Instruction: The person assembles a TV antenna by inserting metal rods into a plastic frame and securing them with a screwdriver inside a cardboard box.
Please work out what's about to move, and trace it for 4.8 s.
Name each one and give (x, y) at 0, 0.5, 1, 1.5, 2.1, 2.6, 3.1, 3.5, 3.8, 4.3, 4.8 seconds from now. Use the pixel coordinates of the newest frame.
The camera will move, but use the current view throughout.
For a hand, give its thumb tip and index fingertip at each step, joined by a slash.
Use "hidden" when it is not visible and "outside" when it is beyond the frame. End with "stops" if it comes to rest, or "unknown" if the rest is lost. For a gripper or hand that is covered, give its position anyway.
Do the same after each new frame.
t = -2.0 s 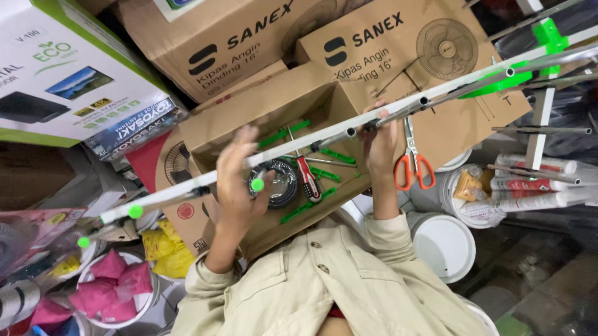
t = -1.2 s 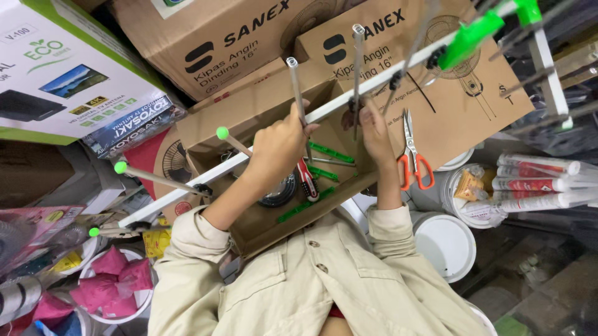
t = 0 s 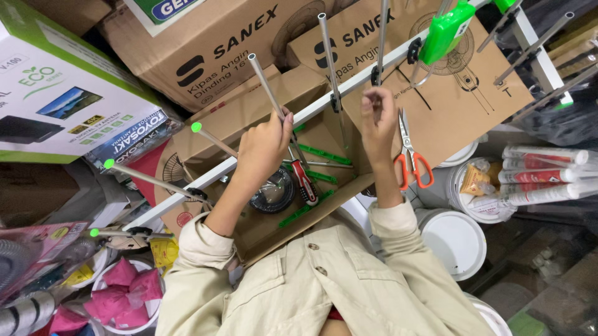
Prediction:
right hand: (364, 97)/(366, 93) (328, 74)/(326, 69) (325, 81)/(326, 78) (323, 81)/(324, 80) (325, 79)/(326, 79) (383, 53)/(391, 48) (375, 47)/(379, 40) (406, 21)/(408, 13) (454, 26)/(457, 14) (417, 86)/(420, 57) (414, 89)/(422, 58)

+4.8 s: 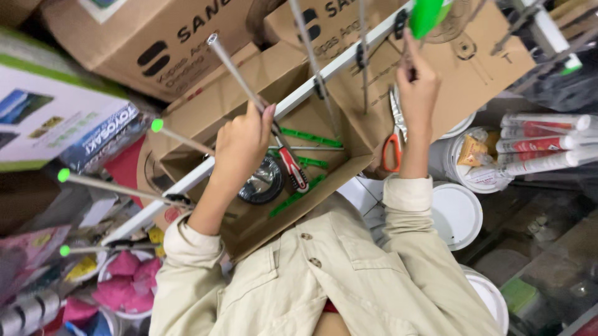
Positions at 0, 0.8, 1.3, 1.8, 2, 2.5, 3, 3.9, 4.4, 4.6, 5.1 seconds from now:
TV antenna with silver boom and green fittings: (299, 97) (303, 101) (306, 94) (317, 84) (319, 80) (318, 79) (312, 81) (319, 93) (314, 95) (313, 93) (320, 95)
silver metal rod: (318, 80) (332, 91) (335, 86) (345, 78) (348, 73) (347, 72) (342, 72) (345, 95) (342, 98) (380, 29) (378, 38)
small green end cap: hidden hidden hidden hidden hidden hidden hidden (309, 50) (297, 53) stops
left hand: (272, 110)/(262, 110) (286, 112)/(271, 103) (289, 104)/(275, 97) (308, 94)/(287, 84) (307, 90)/(288, 81) (302, 93)/(286, 84) (295, 96)/(281, 92) (307, 112)/(288, 106) stops
right hand: (402, 65)/(409, 30) (320, 153)/(316, 146) (313, 145)/(302, 121) (292, 118)/(288, 105) (287, 98)/(285, 99) (290, 100)/(286, 92) (317, 163)/(310, 159) (312, 48)/(318, 41) (296, 67)/(304, 43) (295, 65)/(300, 44) (304, 64)/(303, 45)

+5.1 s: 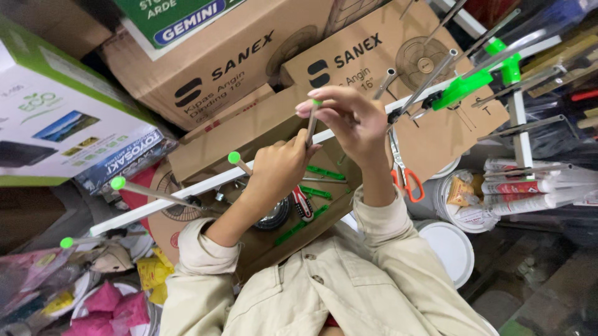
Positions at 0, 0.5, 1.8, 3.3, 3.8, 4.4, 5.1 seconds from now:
TV antenna with silver boom and green fittings: (329, 135) (330, 130) (323, 131) (320, 125) (321, 121) (319, 121) (317, 123)
silver metal rod: (378, 93) (354, 123) (350, 117) (344, 115) (345, 109) (343, 109) (341, 110)
small green end cap: (316, 103) (290, 90) (276, 83) (280, 62) (285, 40) (281, 39) (273, 38)
left hand: (319, 148)/(303, 141) (309, 143)/(295, 139) (307, 143)/(292, 141) (305, 133)/(289, 134) (305, 125)/(288, 123) (304, 128)/(286, 126) (300, 127)/(283, 124)
right hand: (321, 111)/(322, 96) (433, 105)/(445, 91) (378, 125)/(376, 124) (343, 151)/(343, 148) (346, 148)/(346, 143) (337, 149)/(339, 150) (335, 152)/(346, 143)

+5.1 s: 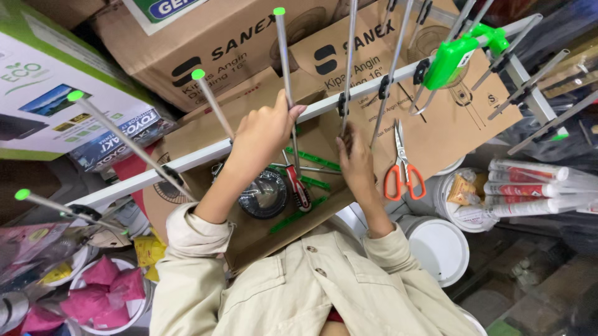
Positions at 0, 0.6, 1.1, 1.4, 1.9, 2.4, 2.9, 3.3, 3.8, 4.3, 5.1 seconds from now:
small green end cap: (278, 11) (270, 25) (320, 3) (295, 14) (301, 26) (310, 20) (315, 19) (313, 18) (312, 17) (318, 13) (317, 19)
left hand: (302, 110)/(284, 106) (307, 119)/(283, 88) (268, 145)/(268, 128) (263, 151)/(241, 148) (240, 169)/(246, 144) (249, 162)/(251, 139) (246, 165)/(252, 138) (244, 164)/(251, 134) (200, 172)/(183, 152) (200, 168)/(191, 149) (200, 168)/(195, 152)
right hand: (337, 139)/(349, 130) (298, 160)/(303, 160) (305, 154)/(305, 158) (307, 154)/(309, 159) (310, 153)/(315, 150) (275, 177)/(275, 175) (273, 177)/(273, 174) (273, 176)/(274, 176) (270, 171)/(274, 164) (229, 217)/(228, 216) (251, 209)/(249, 201)

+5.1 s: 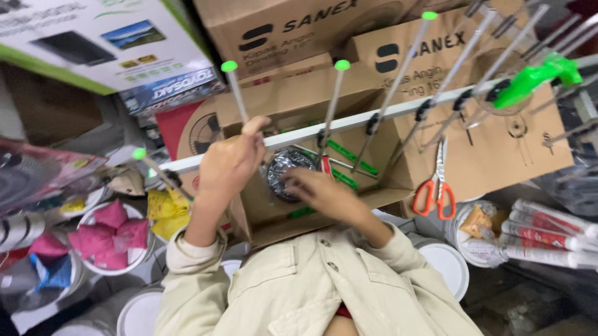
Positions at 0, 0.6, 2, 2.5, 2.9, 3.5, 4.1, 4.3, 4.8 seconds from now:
TV antenna with silver boom and green fittings: (397, 110) (400, 106) (389, 109) (365, 111) (373, 102) (346, 124) (328, 146) (330, 147) (335, 149)
silver metal rod: (429, 105) (428, 103) (416, 104) (398, 106) (405, 101) (384, 118) (354, 133) (358, 136) (363, 136)
small green end cap: (429, 16) hidden hidden hidden hidden hidden (275, 51) (279, 55) (287, 56)
left hand: (260, 137)/(262, 120) (246, 125)/(243, 102) (231, 122)/(227, 95) (381, 126)/(372, 84) (403, 115)/(376, 99) (348, 133)/(358, 120) (335, 152)/(343, 132) (338, 153)/(343, 137) (350, 155)/(348, 146)
right hand: (293, 189)/(292, 181) (405, 138)/(405, 136) (397, 139)/(399, 138) (386, 139)/(390, 134) (390, 139)/(396, 129) (369, 166)/(372, 155) (369, 178)/(366, 167) (366, 175)/(353, 180) (372, 169)/(366, 188)

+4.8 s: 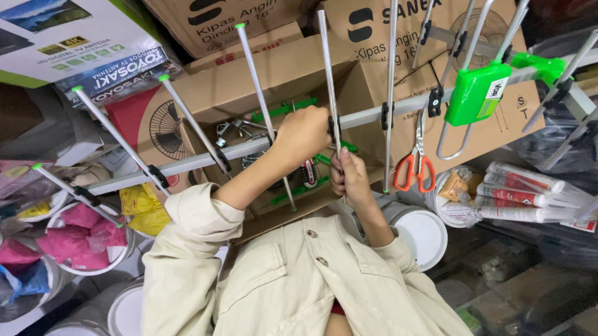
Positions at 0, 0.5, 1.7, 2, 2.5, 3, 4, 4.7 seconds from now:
TV antenna with silver boom and green fittings: (306, 131) (308, 137) (295, 106) (292, 107) (293, 93) (282, 79) (290, 89) (301, 107)
silver metal rod: (335, 116) (415, 95) (319, 152) (332, 148) (343, 146) (357, 138) stops
red, white and black screwdriver: (308, 169) (308, 169) (308, 169) (308, 169) (308, 169) (308, 169) (316, 154) (415, 170)
small green end cap: (240, 25) (264, 50) hidden hidden hidden hidden hidden outside
left hand: (323, 136)/(320, 127) (324, 143)/(322, 137) (320, 120)/(312, 113) (332, 126)/(316, 109) (332, 108)/(311, 97) (327, 89)/(305, 79) (329, 104)/(311, 92) (323, 116)/(321, 105)
right hand: (347, 149)/(342, 170) (405, 167)/(401, 187) (356, 167)/(352, 153) (385, 205)/(379, 180) (413, 155)/(411, 148) (403, 193)/(402, 185) (330, 169)/(318, 167) (420, 190)/(430, 169)

